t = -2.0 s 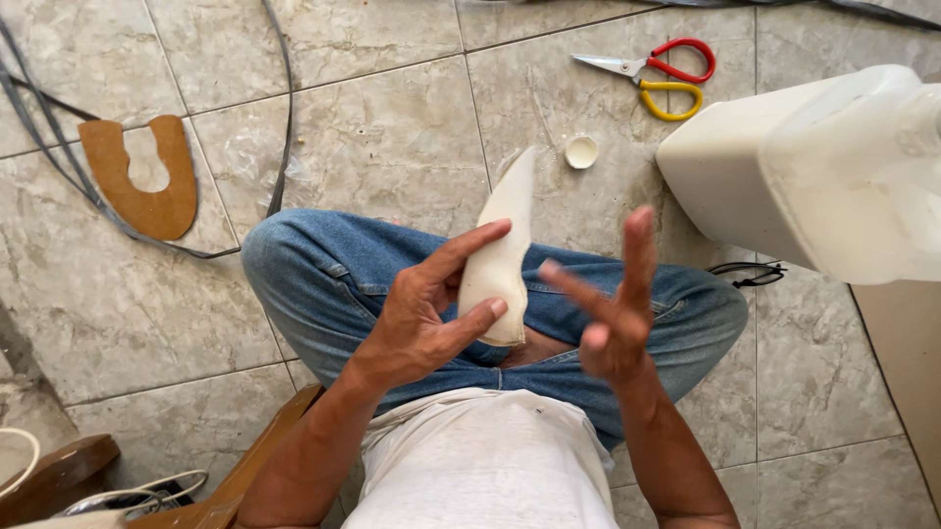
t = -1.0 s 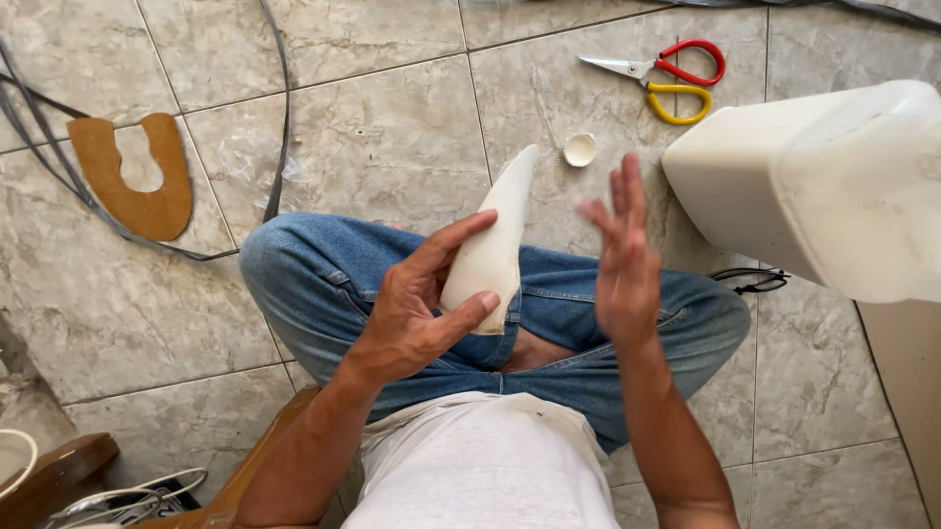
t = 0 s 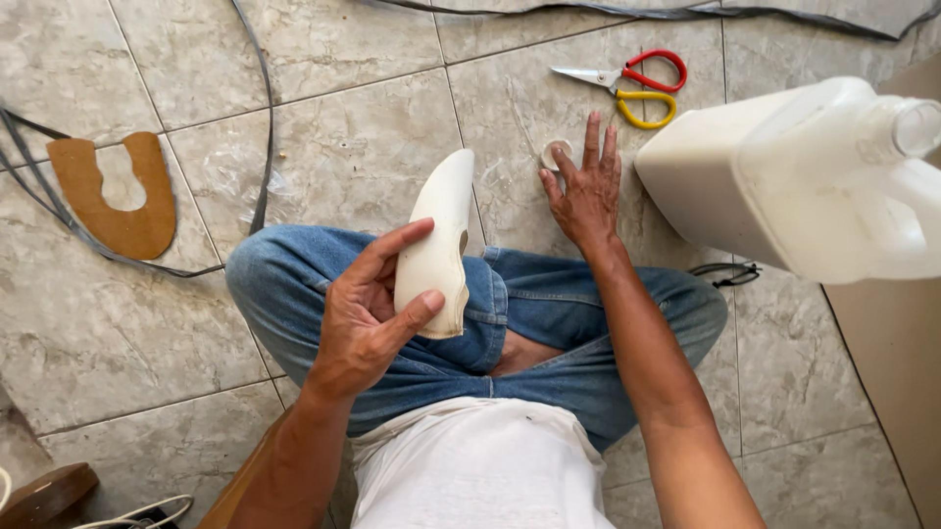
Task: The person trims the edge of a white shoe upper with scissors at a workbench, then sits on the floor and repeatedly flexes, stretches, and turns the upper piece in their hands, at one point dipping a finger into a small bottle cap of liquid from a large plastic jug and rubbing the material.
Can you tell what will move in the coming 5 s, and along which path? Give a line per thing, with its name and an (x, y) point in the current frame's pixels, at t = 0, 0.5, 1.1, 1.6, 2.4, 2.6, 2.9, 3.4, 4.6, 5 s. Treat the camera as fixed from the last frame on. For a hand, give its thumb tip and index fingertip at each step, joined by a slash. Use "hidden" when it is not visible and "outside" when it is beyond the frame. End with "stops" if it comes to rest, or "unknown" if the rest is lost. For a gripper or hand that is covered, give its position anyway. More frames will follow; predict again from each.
white shoe upper: (435, 250) (473, 240) (500, 275) (442, 243) (492, 266) (498, 275) (475, 265) (470, 259) (473, 259) (462, 257)
left hand: (440, 297)/(427, 224) (479, 305)/(469, 222) (501, 341)/(502, 253) (453, 314)/(433, 215) (499, 347)/(492, 238) (501, 359)/(498, 250) (486, 346)/(475, 237) (476, 330)/(468, 244) (478, 333)/(477, 263) (466, 313)/(472, 275)
right hand: (546, 175)/(553, 148) (593, 206)/(570, 182) (608, 374)/(542, 297) (550, 191)/(561, 162) (624, 331)/(534, 282) (600, 339)/(530, 272) (580, 275)/(573, 236) (551, 170)/(558, 140) (573, 203)/(581, 178) (556, 174)/(556, 152)

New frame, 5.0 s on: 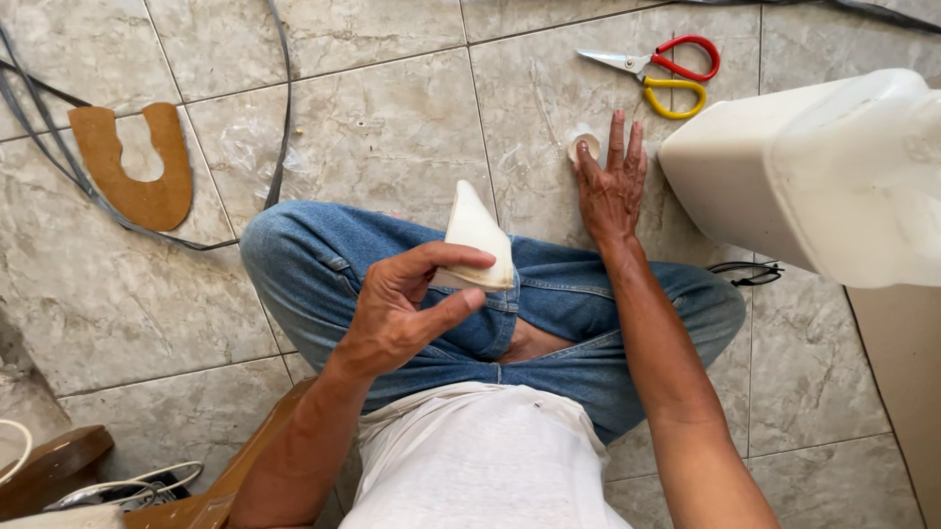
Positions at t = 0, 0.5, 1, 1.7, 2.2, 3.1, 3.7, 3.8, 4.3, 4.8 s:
white shoe upper: (476, 242) (496, 250) (502, 271) (476, 252) (499, 270) (499, 278) (495, 294) (498, 298) (483, 292) (486, 270)
left hand: (477, 299)/(485, 261) (502, 296)/(500, 257) (504, 315)/(505, 274) (483, 302)/(475, 257) (504, 320)/(501, 272) (505, 309)/(498, 260) (506, 293)/(500, 230) (506, 296)/(499, 230) (471, 263)/(476, 209) (455, 242)/(444, 217)
right hand: (575, 162)/(577, 140) (619, 296)/(573, 263) (581, 354)/(536, 290) (570, 162)/(583, 140) (608, 324)/(532, 275) (587, 361)/(542, 306) (547, 339)/(544, 273) (554, 339)/(545, 264) (480, 341)/(567, 215) (511, 300)/(573, 204)

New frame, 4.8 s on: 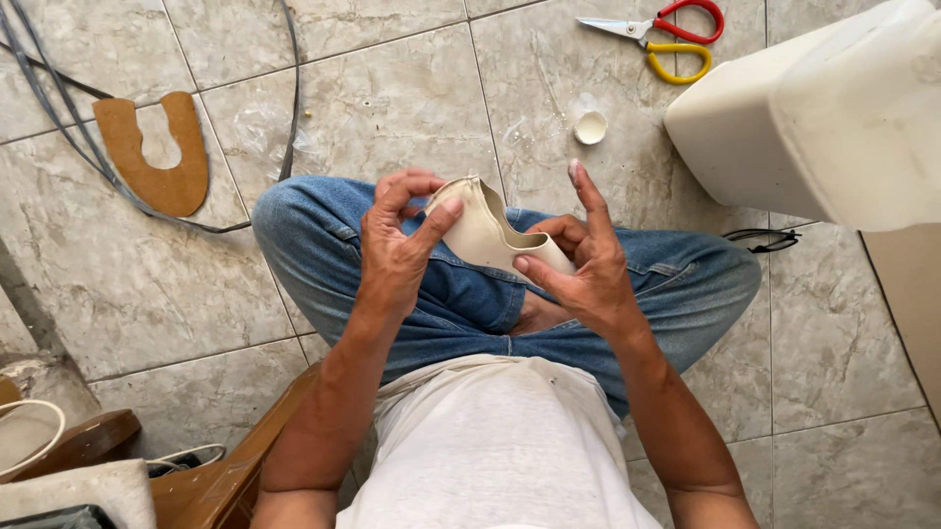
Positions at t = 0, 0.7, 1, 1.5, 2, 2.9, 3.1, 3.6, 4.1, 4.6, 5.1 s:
white shoe upper: (493, 235) (508, 237) (507, 237) (507, 229) (511, 221) (538, 166) (570, 142) (592, 136) (603, 102) (594, 147) (578, 164)
left hand: (461, 208)/(449, 183) (452, 203)/(451, 182) (455, 203)/(454, 181) (439, 191)/(457, 175) (456, 200)/(471, 175) (461, 158)/(500, 159) (519, 112)/(545, 120) (581, 76)/(598, 98) (577, 142)/(579, 162) (576, 216)/(582, 195) (572, 214)/(580, 190)
right hand: (519, 266)/(578, 166) (550, 254)/(594, 170) (551, 250)/(594, 172) (551, 251)/(589, 178) (554, 247)/(597, 176) (559, 233)/(628, 178) (576, 213)/(663, 166) (586, 210)/(667, 165) (591, 219)/(682, 172) (615, 218)/(691, 133) (606, 214)/(668, 140)

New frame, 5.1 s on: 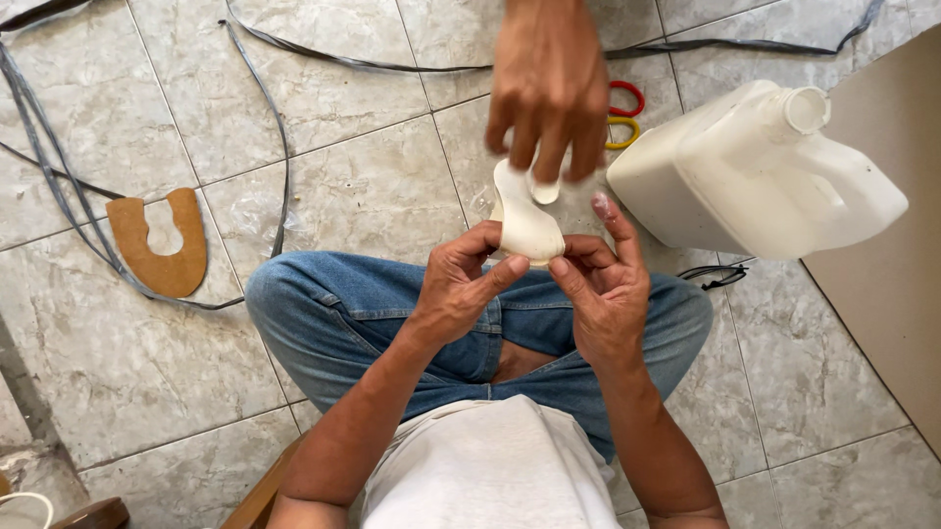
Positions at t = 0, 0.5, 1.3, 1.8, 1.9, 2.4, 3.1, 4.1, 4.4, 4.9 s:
white shoe upper: (526, 223) (457, 228) (461, 257) (474, 280) (469, 271) (457, 264) (486, 273) (498, 248) (490, 253) (492, 239)
left hand: (525, 266)/(530, 245) (467, 251)/(467, 224) (457, 246)/(471, 228) (469, 261)/(483, 244) (462, 253)/(478, 235) (456, 250)/(444, 209) (486, 284)/(484, 229) (478, 274)/(469, 217) (476, 262)/(469, 213) (484, 276)/(477, 215)
right hand: (555, 263)/(600, 198) (561, 218)/(574, 189) (578, 284)/(528, 245) (534, 295)/(538, 229) (504, 303)/(537, 236) (539, 210)/(550, 190) (593, 271)/(510, 253) (504, 294)/(542, 238) (499, 320)/(503, 271) (516, 268)/(544, 211)

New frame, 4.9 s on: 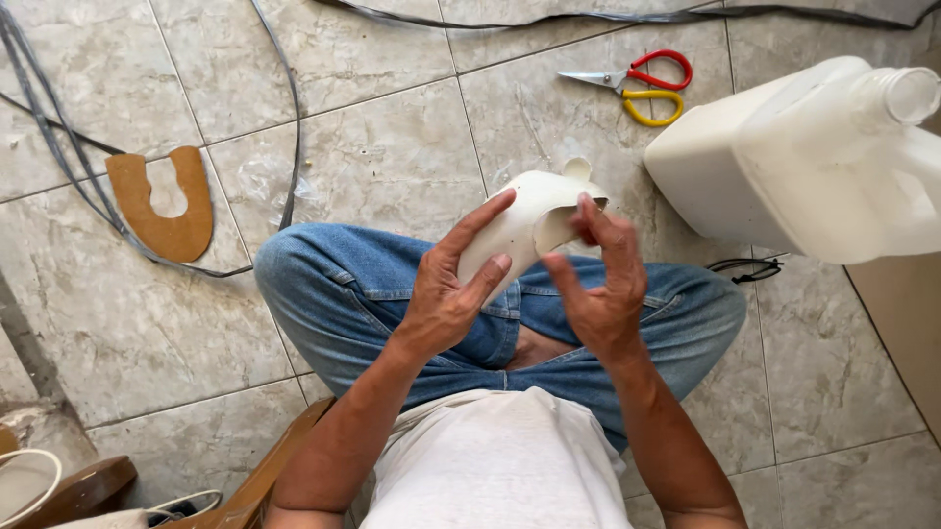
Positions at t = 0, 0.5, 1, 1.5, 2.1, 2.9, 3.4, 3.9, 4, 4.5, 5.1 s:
white shoe upper: (522, 223) (450, 213) (506, 223) (518, 251) (508, 234) (472, 207) (509, 221) (527, 222) (538, 226) (536, 231) (514, 255)
left hand: (511, 263)/(508, 196) (455, 238)/(446, 187) (496, 253)/(494, 193) (515, 277)/(521, 215) (502, 258)/(462, 170) (475, 242)/(455, 175) (505, 268)/(492, 177) (481, 238)/(470, 176) (491, 255)/(467, 188) (485, 267)/(460, 191) (455, 256)/(461, 207)
right hand: (544, 255)/(581, 195) (563, 197)/(578, 174) (632, 250)/(556, 212) (583, 284)/(555, 211) (553, 272)/(574, 211) (596, 191)/(588, 178) (573, 318)/(519, 245) (547, 260)/(648, 202) (576, 230)/(668, 183) (594, 243)/(674, 201) (624, 314)/(613, 214)

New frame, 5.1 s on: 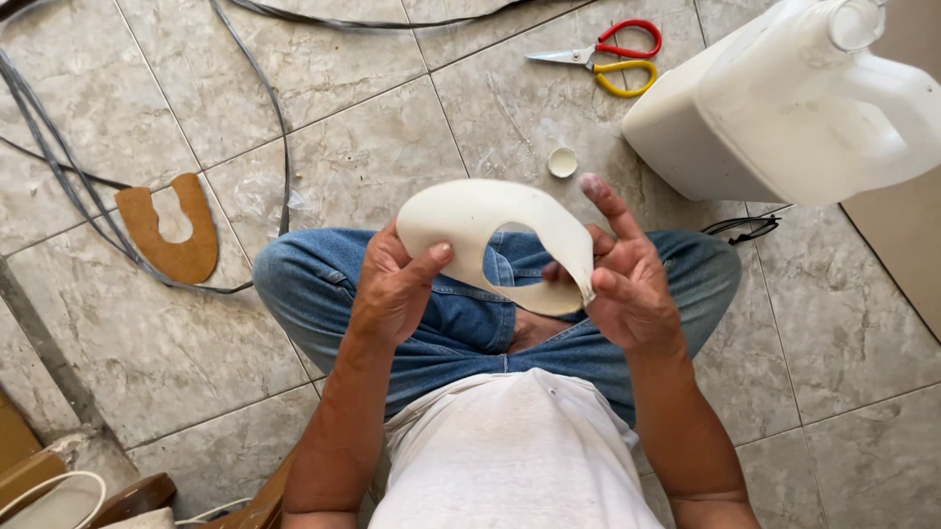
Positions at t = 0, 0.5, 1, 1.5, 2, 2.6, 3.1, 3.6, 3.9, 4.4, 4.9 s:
white shoe upper: (493, 235) (520, 258) (530, 230) (552, 204) (506, 217) (480, 230) (478, 227) (473, 233) (480, 237) (487, 242) (491, 253)
left hand: (435, 242)/(439, 196) (474, 243)/(465, 224) (470, 260)/(451, 232) (545, 288)/(563, 279) (489, 238)/(489, 211) (483, 256)/(492, 230) (451, 247)/(472, 228) (439, 250)/(469, 231) (446, 255)/(478, 246) (471, 258)/(481, 252) (476, 256)/(489, 252)
right hand: (602, 279)/(588, 185) (594, 321)/(586, 203) (585, 191)/(648, 146) (573, 206)/(645, 178) (545, 257)/(615, 233) (548, 274)/(565, 201) (530, 298)/(558, 243) (520, 313)/(544, 266) (529, 308)/(552, 262) (537, 294)/(567, 250) (535, 276)/(569, 215)

